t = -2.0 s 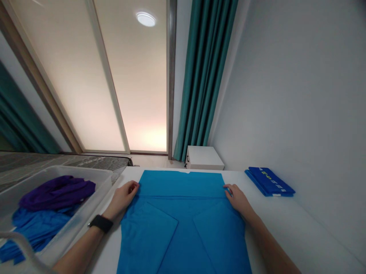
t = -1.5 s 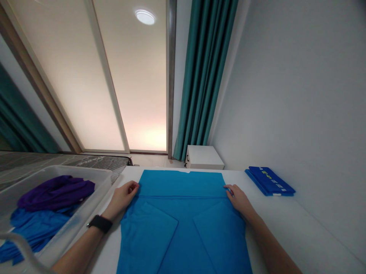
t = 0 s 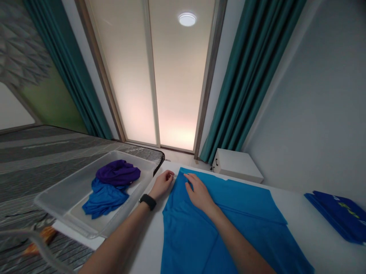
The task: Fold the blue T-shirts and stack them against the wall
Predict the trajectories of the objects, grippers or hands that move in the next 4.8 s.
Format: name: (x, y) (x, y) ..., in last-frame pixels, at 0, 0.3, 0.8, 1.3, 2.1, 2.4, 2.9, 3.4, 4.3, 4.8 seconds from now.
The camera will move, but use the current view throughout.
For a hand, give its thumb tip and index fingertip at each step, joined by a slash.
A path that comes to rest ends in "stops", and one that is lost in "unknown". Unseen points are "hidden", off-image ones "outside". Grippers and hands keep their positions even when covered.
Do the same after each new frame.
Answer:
light blue T-shirt with white print: (230, 227) (230, 223) (229, 222) (230, 223) (230, 223) (231, 224) (229, 225) (228, 228) (220, 230) (218, 230)
left hand: (172, 176)/(174, 176) (178, 169)/(180, 166) (178, 167)/(181, 168) (181, 167)/(180, 169) (179, 168)/(181, 168) (179, 174)/(182, 171) (179, 172)/(182, 168) (179, 180)/(182, 171) stops
right hand: (186, 182)/(182, 174) (189, 180)/(184, 171) (181, 192)/(175, 186) (174, 204)/(170, 191) (170, 209)/(168, 193) (170, 209)/(168, 193) (183, 190)/(183, 180) (183, 192)/(186, 181) (206, 183)/(212, 174) (222, 185)/(227, 177)

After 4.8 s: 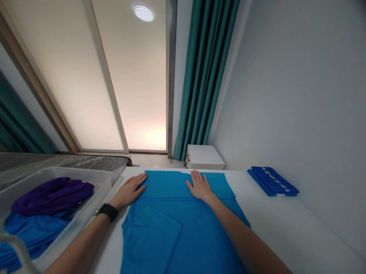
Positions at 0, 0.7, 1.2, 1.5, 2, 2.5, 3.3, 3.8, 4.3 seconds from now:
light blue T-shirt with white print: (185, 224) (183, 222) (183, 222) (185, 223) (191, 220) (192, 219) (192, 222) (188, 223) (185, 221)
left hand: (146, 186)/(148, 175) (146, 186)/(148, 175) (145, 184)/(147, 175) (143, 181)/(145, 176) (146, 170)/(146, 172) (146, 171)/(146, 172) (157, 194)/(160, 192) (158, 192)/(159, 191) (159, 192)/(159, 191)
right hand: (186, 180)/(192, 172) (212, 181)/(217, 174) (224, 184)/(224, 176) (225, 186)/(224, 177) (225, 187)/(224, 178) (225, 186)/(224, 179) (225, 185)/(224, 178) (227, 174)/(223, 172) (223, 175)/(222, 175)

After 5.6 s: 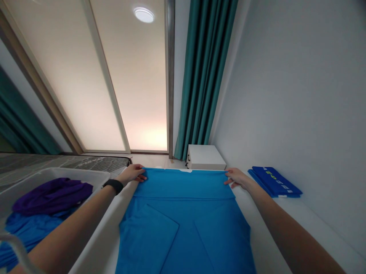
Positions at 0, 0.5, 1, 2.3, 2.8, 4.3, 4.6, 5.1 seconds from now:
light blue T-shirt with white print: (185, 222) (185, 223) (186, 224) (186, 233) (186, 260) (186, 262) (187, 262) (188, 257)
left hand: (149, 171)/(145, 170) (150, 172)/(146, 171) (146, 169)/(143, 168) (138, 172)/(136, 171) (125, 223)/(126, 220) (122, 219)/(128, 217) (115, 216)/(122, 211) (113, 216)/(119, 212)
right hand: (224, 174)/(222, 172) (223, 178)/(223, 175) (227, 173)/(225, 172) (235, 172)/(234, 173) (249, 215)/(242, 210) (232, 225)/(225, 225) (167, 233)/(161, 235) (132, 216)/(132, 217)

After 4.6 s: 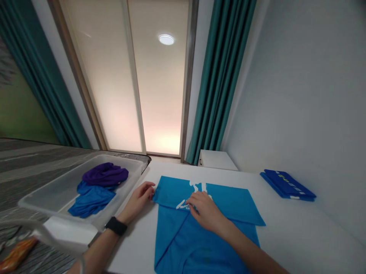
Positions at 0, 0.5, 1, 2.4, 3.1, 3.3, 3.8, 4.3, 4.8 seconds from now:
light blue T-shirt with white print: (206, 227) (207, 225) (208, 224) (211, 221) (212, 221) (210, 223) (209, 224) stops
left hand: (154, 188)/(156, 187) (151, 188)/(154, 188) (160, 179)/(163, 175) (163, 178)/(161, 182) (162, 180)/(164, 177) (161, 181)/(164, 177) (165, 188)/(168, 178) (164, 185)/(166, 176) (170, 188)/(172, 176)
right hand: (190, 205)/(186, 207) (163, 192)/(162, 193) (171, 181)/(170, 182) (162, 203)/(160, 204) (160, 206)/(157, 206) (160, 204)/(157, 205) (172, 198)/(175, 185) (175, 193)/(179, 181) (183, 192)/(185, 181)

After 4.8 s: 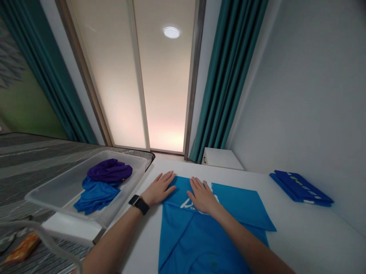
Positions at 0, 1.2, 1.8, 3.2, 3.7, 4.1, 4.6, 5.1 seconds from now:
light blue T-shirt with white print: (213, 227) (212, 229) (207, 227) (206, 222) (204, 221) (204, 222) stops
left hand: (175, 187)/(176, 175) (200, 202)/(199, 185) (245, 218)/(244, 211) (239, 196)/(241, 195) (259, 231)/(269, 223) (257, 234)/(267, 226) (256, 233)/(263, 223) (255, 233)/(261, 224)
right hand: (188, 191)/(190, 179) (217, 198)/(217, 187) (255, 190)/(244, 186) (266, 196)/(257, 189) (256, 191)/(251, 186) (255, 189)/(249, 186) (253, 190)/(247, 185) (255, 192)/(251, 187)

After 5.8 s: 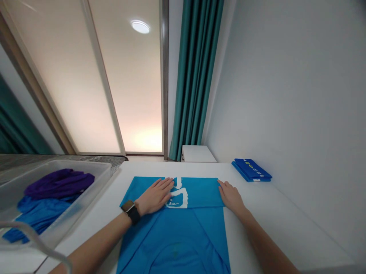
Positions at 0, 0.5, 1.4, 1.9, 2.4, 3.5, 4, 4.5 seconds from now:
light blue T-shirt with white print: (175, 225) (177, 225) (176, 216) stops
left hand: (172, 196)/(177, 184) (153, 195)/(155, 182) (143, 186)/(145, 175) (160, 208)/(162, 186) (158, 203)/(161, 184) (162, 196)/(164, 182) (174, 189)/(176, 178) (174, 186)/(174, 176)
right hand: (220, 187)/(218, 181) (196, 192)/(199, 181) (205, 186)/(206, 177) unknown

